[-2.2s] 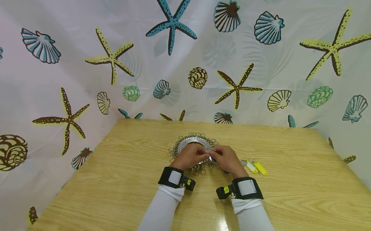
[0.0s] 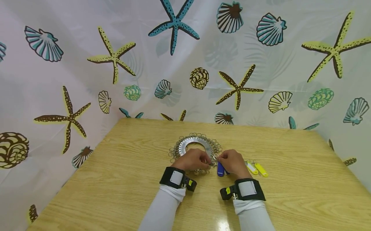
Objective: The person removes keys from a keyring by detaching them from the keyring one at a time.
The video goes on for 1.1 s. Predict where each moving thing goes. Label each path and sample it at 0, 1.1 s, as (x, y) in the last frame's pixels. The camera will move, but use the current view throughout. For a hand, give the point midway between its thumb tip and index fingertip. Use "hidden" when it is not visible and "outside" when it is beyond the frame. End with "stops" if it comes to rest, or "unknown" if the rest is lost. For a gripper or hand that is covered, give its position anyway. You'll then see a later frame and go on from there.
key with blue tag: (220, 168) (217, 176)
left hand: (210, 163) (190, 157)
right hand: (219, 158) (203, 158)

